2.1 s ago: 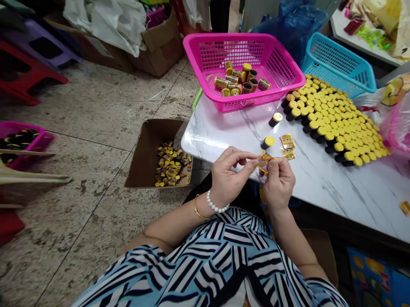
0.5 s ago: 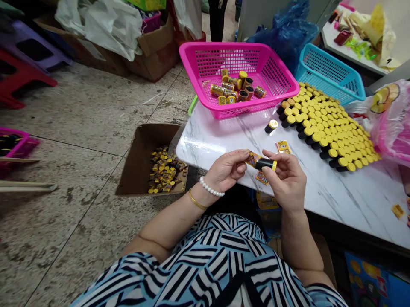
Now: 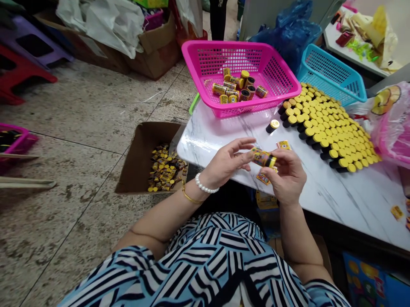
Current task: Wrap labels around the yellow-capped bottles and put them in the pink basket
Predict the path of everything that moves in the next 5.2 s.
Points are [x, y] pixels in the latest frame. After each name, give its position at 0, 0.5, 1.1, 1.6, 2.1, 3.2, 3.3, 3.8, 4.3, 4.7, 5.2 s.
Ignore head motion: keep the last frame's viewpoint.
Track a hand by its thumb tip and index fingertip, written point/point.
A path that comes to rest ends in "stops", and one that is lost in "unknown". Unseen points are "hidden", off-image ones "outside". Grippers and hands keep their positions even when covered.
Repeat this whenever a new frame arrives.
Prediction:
black bottle with yellow cap: [265, 159] [266, 136] [269, 140] [267, 140] [242, 80] hidden hidden hidden hidden hidden hidden
black bottle with yellow cap: [273, 126] [273, 126] [273, 126] [273, 126] [273, 126] [273, 126] [273, 126] [273, 126] [273, 126] [279, 121] [291, 112]
yellow printed label sleeve: [260, 158] [261, 134] [265, 139] [264, 140] [241, 81] hidden hidden hidden hidden hidden hidden
yellow printed label sleeve: hidden hidden hidden hidden hidden [283, 156] [284, 154] [276, 156] [265, 148] [260, 112] [269, 116]
left hand: [256, 154]/[256, 145] [273, 140]/[272, 131] [272, 141]/[266, 139] [276, 138]/[268, 147] [250, 94]/[240, 88] [278, 157]/[277, 157] [277, 155]/[273, 155] [270, 152]/[263, 152] [262, 147]/[259, 148] [258, 112]/[254, 116] [265, 112]/[261, 113]
right hand: [261, 168]/[273, 154] [275, 147]/[278, 135] [271, 147]/[274, 138] [273, 145]/[274, 136] [274, 131]/[278, 118] [286, 155]/[279, 161] [289, 152]/[282, 159] [282, 158]/[276, 162] [264, 151]/[261, 156] [265, 124]/[266, 120] [298, 116]/[297, 102]

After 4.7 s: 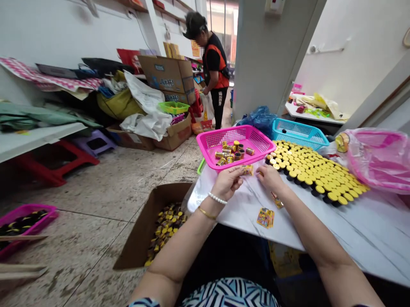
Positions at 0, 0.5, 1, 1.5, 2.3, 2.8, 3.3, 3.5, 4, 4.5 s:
black bottle with yellow cap: [265, 173] [268, 167] [267, 169] [265, 171] [273, 165] [265, 173] [270, 172] [264, 167] [261, 171] [261, 175]
yellow printed label sleeve: [248, 170] [255, 171] [257, 169] [257, 170] [254, 169] [257, 173] [264, 172] [261, 166] [258, 170] [259, 175]
left hand: [246, 171]/[245, 173] [252, 169]/[249, 170] [254, 167]/[254, 169] [255, 166]/[255, 169] [251, 166]/[249, 167] [254, 170]/[255, 171] [262, 173]/[260, 165] [270, 172]/[267, 168] [260, 169]/[261, 167] [262, 171]/[262, 175]
right hand: [256, 176]/[256, 173] [272, 169]/[270, 160] [268, 175]/[270, 164] [266, 177]/[267, 168] [274, 168]/[276, 162] [264, 178]/[267, 171] [268, 177]/[271, 169] [268, 177]/[269, 166] [268, 175]/[264, 169] [265, 174]/[264, 171]

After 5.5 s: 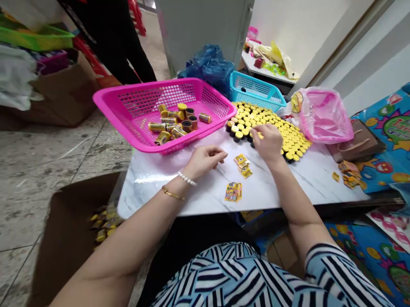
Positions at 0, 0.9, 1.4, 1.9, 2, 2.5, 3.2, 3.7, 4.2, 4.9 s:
yellow printed label sleeve: hidden [233, 191] [234, 191] [253, 187] [252, 187] [244, 187] [243, 187] [243, 185] [239, 186] [240, 166]
left hand: [229, 154]/[224, 158] [233, 192]/[232, 193] [233, 189]/[233, 188] [254, 190]/[251, 188] [254, 193]/[252, 189] [241, 193]/[237, 190] [240, 192]/[235, 193] [237, 191]/[236, 188] [238, 191]/[235, 189] [240, 165]/[236, 167]
right hand: [248, 130]/[248, 131] [267, 148]/[269, 143] [264, 167]/[266, 157] [254, 186]/[248, 191] [253, 185]/[248, 191] [250, 186]/[244, 185] [241, 193]/[241, 192] [242, 190]/[242, 191] [238, 192]/[238, 194] [260, 161]/[262, 158]

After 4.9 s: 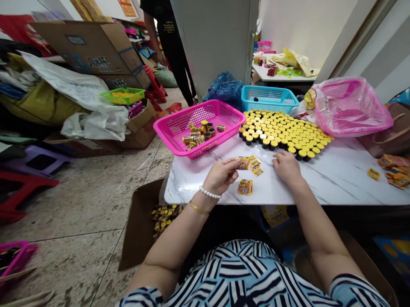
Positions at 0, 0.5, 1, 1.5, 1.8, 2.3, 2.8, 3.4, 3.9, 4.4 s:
black bottle with yellow cap: [275, 158] [275, 156] [271, 158] [262, 150] [243, 143] [245, 153] [197, 129] [186, 148] stops
black bottle with yellow cap: hidden hidden hidden hidden hidden hidden [291, 147] [277, 163] [273, 164] [273, 164]
yellow printed label sleeve: [243, 163] [263, 156] [261, 157] [257, 150] [241, 143] [244, 153] [197, 129] [187, 146] stops
yellow printed label sleeve: hidden hidden hidden hidden hidden hidden [245, 187] [246, 187] [244, 176] [243, 169]
left hand: [244, 162]/[243, 164] [263, 153]/[262, 154] [259, 153]/[258, 156] [255, 149]/[256, 145] [245, 144]/[244, 141] [245, 148]/[246, 153] [203, 129]/[198, 128] [241, 184]/[242, 186] [243, 178]/[242, 184] [241, 174]/[241, 171]
right hand: [269, 160]/[271, 157] [276, 159]/[279, 149] [270, 161]/[271, 153] [260, 156]/[263, 141] [252, 147]/[249, 138] [250, 153]/[247, 146] [284, 147]/[286, 145] [277, 162]/[279, 158] [253, 171]/[255, 174] [245, 170]/[243, 173]

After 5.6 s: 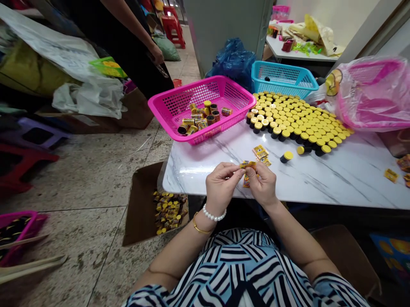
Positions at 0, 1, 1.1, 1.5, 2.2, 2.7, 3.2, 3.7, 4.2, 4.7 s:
black bottle with yellow cap: [286, 157] [270, 158] [268, 157] [265, 162] [265, 160] [263, 161] [268, 130] [262, 132] [261, 135] [261, 136]
yellow printed label sleeve: [248, 165] [252, 159] [253, 159] [251, 161] [252, 162] [251, 162] [255, 133] [256, 133] [257, 136] [256, 137]
left hand: [245, 171]/[243, 170] [249, 157]/[248, 160] [250, 157]/[249, 160] [249, 156]/[249, 160] [250, 156]/[249, 161] [249, 157]/[251, 162] [251, 129]/[256, 129] [252, 132]/[254, 131] [254, 132]/[251, 131] [256, 137]/[258, 134]
right hand: [248, 168]/[250, 178] [274, 162]/[275, 150] [270, 161]/[274, 150] [266, 169]/[267, 155] [265, 160]/[266, 153] [262, 162]/[266, 153] [266, 133]/[271, 122] [261, 137]/[266, 127] [264, 138]/[268, 127] [260, 141]/[261, 128]

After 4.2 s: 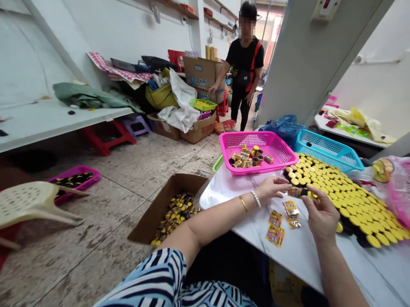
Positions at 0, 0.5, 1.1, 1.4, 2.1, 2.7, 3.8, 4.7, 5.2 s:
black bottle with yellow cap: [300, 193] [300, 194] [296, 191] [292, 190] [294, 190] [290, 191] [290, 197] stops
yellow printed label sleeve: [295, 192] [295, 192] [294, 190] [289, 188] [292, 189] [289, 191] [289, 196] stops
left hand: [294, 188]/[290, 185] [296, 193]/[296, 190] [295, 189]/[294, 187] [297, 196]/[294, 189] [295, 191]/[291, 191] [297, 198]/[294, 190] [294, 186]/[290, 199] [296, 190]/[292, 196] [294, 185]/[289, 198]
right hand: [303, 197]/[309, 188] [298, 198]/[303, 187] [301, 198]/[301, 188] [294, 199]/[298, 187] [297, 197]/[301, 192] [296, 194]/[295, 195] [299, 198]/[299, 196] [293, 201]/[294, 194] [292, 199]/[293, 196]

